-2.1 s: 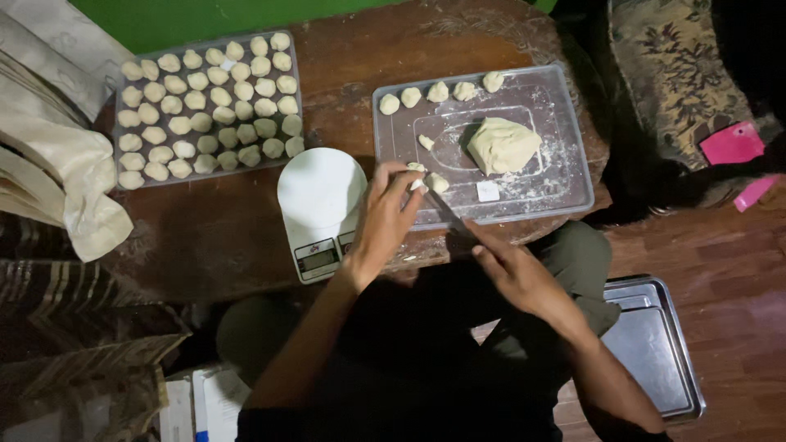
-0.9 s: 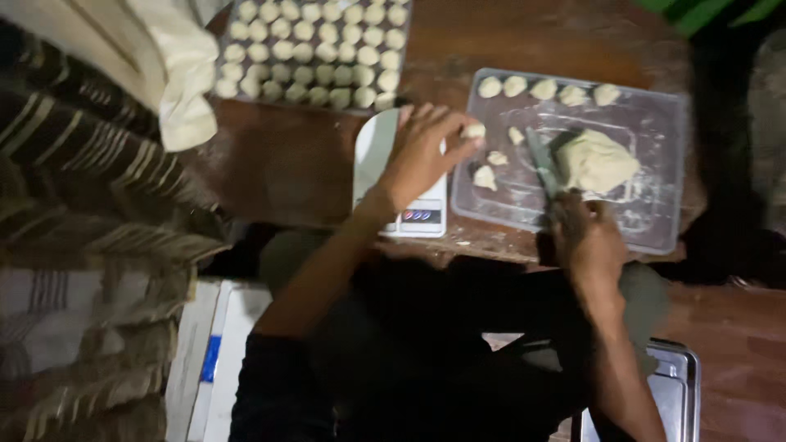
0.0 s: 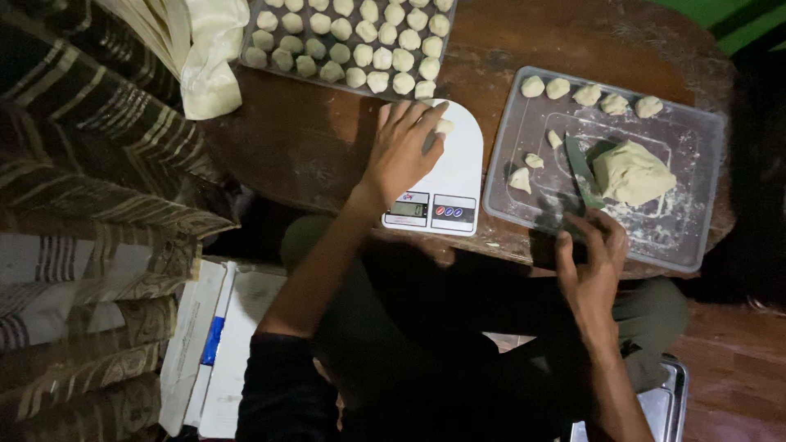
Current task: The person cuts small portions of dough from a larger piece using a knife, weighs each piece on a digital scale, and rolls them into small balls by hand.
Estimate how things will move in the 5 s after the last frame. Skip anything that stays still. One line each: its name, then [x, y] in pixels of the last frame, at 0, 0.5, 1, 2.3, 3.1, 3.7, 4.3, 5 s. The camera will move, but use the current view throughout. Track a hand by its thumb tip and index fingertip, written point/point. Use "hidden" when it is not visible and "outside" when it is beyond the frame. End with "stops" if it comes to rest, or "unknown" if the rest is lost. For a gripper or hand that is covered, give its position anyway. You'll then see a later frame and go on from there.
kitchen knife: [586, 192] [588, 189] [582, 153] [582, 153] [578, 192] [553, 202] [571, 190] [563, 185]
small dough scrap: [533, 160] [533, 160] [533, 160] [556, 166] [534, 155] [537, 157] hidden hidden
left hand: [443, 135]/[446, 108] [432, 117]/[416, 85] [388, 103]/[389, 80] [574, 166]/[578, 157] [548, 159]/[549, 152] [547, 165]/[546, 167] [486, 108]/[489, 105] [443, 122]/[428, 123]
right hand: [563, 234]/[568, 217] [586, 223]/[593, 206] [588, 181]/[583, 153] [568, 174]/[576, 157] [586, 232]/[586, 218] [566, 246]/[563, 217] [584, 223]/[579, 202] [575, 226]/[578, 205]

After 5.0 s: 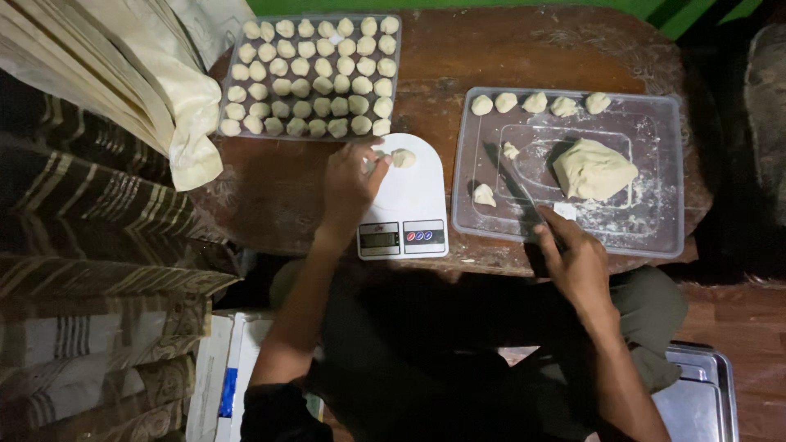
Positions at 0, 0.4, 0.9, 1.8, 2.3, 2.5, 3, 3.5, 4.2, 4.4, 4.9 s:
kitchen knife: [522, 194] [521, 196] [521, 195] [525, 209] [534, 214] [540, 209] [545, 202] [553, 213] stops
dough portion shaped into a ball: [403, 158] [403, 158] [403, 158] [403, 158] [403, 158] [403, 158] [404, 159] [406, 159] [441, 175] [465, 187] [536, 182]
left hand: [390, 158]/[376, 162] [393, 159]/[383, 168] [367, 147]/[365, 139] [500, 170]/[498, 163] [500, 145]/[499, 142] [502, 148]/[494, 144] [465, 147]/[458, 142] [392, 181]/[386, 171] [431, 181]/[429, 174] [464, 190]/[461, 184] [533, 191]/[536, 169]
right hand: [538, 232]/[538, 211] [538, 231]/[538, 210] [538, 229]/[540, 210] [543, 250]/[538, 229] [550, 255]/[552, 234] [551, 242]/[557, 223] [554, 232]/[568, 208] [412, 175]/[418, 145] [436, 190]/[439, 165] [478, 184]/[469, 175] [538, 179]/[535, 164]

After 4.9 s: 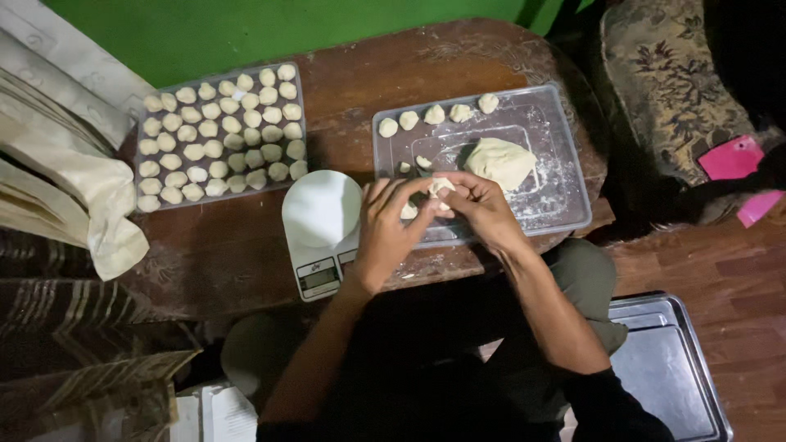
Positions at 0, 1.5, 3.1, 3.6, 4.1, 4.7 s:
dough portion shaped into a ball: [441, 189] [510, 206] hidden hidden hidden [428, 171]
left hand: [432, 201]/[429, 181] [410, 218]/[408, 201] [396, 136]/[448, 143] [379, 142]/[426, 139] [392, 134]/[435, 125] [439, 172]/[454, 187]
right hand: [441, 186]/[436, 173] [505, 219]/[508, 193] [410, 190]/[415, 150] [436, 161]/[427, 117] [418, 192]/[408, 150] [450, 167]/[432, 153]

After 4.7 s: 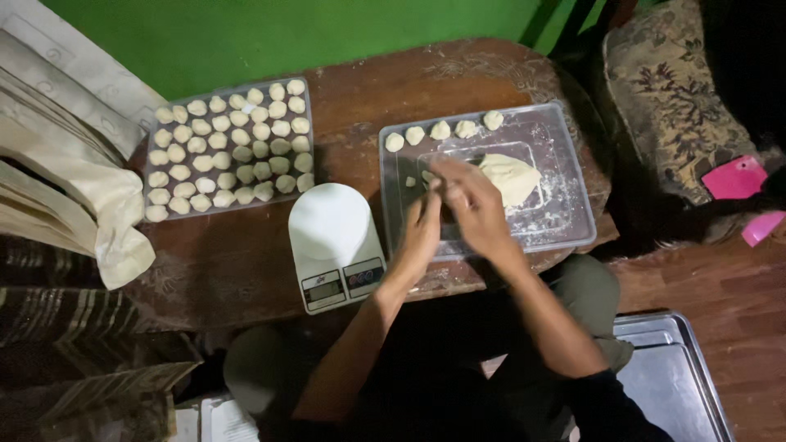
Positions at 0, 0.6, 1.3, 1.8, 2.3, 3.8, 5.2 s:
dough portion shaped into a ball: [434, 184] [457, 187] [463, 195] [452, 183] [526, 144] [487, 122] [513, 122]
left hand: [445, 185]/[459, 200] [458, 202]/[457, 201] [456, 199]/[461, 187] [445, 189]/[445, 172] [444, 197]/[441, 170] [436, 199]/[433, 179] [441, 202]/[437, 187]
right hand: [456, 181]/[438, 167] [477, 171]/[457, 154] [482, 166]/[438, 167] [462, 176]/[443, 161] [531, 145]/[524, 134] [473, 142]/[477, 119] [504, 130]/[511, 123]

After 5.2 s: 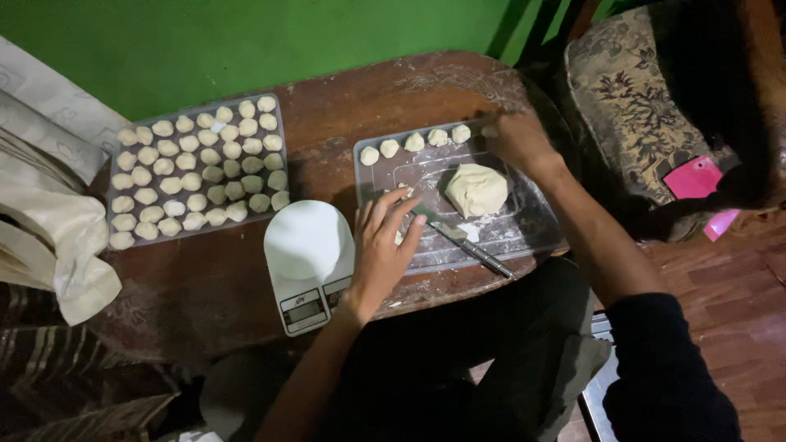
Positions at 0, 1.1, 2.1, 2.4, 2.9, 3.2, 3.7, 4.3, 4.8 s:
kitchen knife: [458, 239] [476, 212] [489, 202] [482, 202] [485, 216] [490, 221] [488, 224] [485, 228] [465, 245]
thick dough slice: hidden hidden [464, 194] [465, 196] [473, 211] [457, 217] [456, 221] [445, 223] [434, 219]
left hand: [423, 215]/[418, 201] [446, 226]/[444, 209] [477, 218]/[462, 186] [468, 215]/[459, 183] [474, 227]/[473, 201] [459, 234]/[448, 215] [456, 241]/[452, 204] [445, 236]/[442, 216] [445, 232]/[441, 212]
right hand: [481, 140]/[488, 132] [493, 242]/[493, 234] [526, 241]/[505, 217] [510, 234]/[487, 206] [521, 255]/[494, 223] [534, 269]/[505, 235] [531, 276]/[515, 248] [515, 270]/[502, 237] [482, 297]/[471, 256]

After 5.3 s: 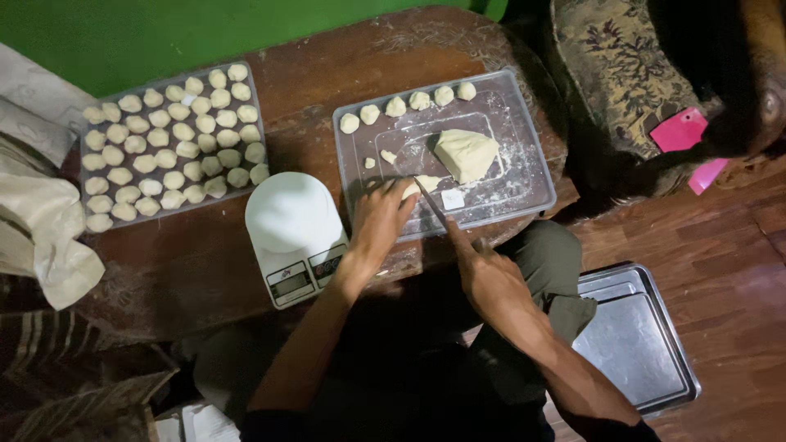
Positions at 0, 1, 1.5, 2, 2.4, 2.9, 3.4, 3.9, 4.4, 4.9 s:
kitchen knife: [438, 212] [461, 207] [470, 209] [470, 200] [469, 201] [472, 205] [466, 201] [444, 198] [434, 200] [433, 209]
cut dough chunk: [429, 183] [429, 183] [445, 168] [427, 147] [444, 217] [441, 210] [327, 184] [262, 208] [260, 221] [261, 217]
left hand: [422, 202]/[418, 186] [428, 196]/[422, 175] [433, 180]/[431, 169] [419, 157]/[421, 146] [410, 218]/[423, 190] [446, 224]/[442, 208] [341, 193]/[328, 174] [277, 207]/[275, 201] [239, 208]/[231, 182] [274, 219]/[262, 199]
right hand: [467, 262]/[449, 225] [485, 244]/[476, 215] [494, 244]/[486, 214] [497, 244]/[488, 213] [497, 244]/[487, 213] [498, 246]/[490, 217] [494, 243]/[485, 213] [470, 237]/[466, 207] [457, 236]/[455, 204] [459, 245]/[453, 215]

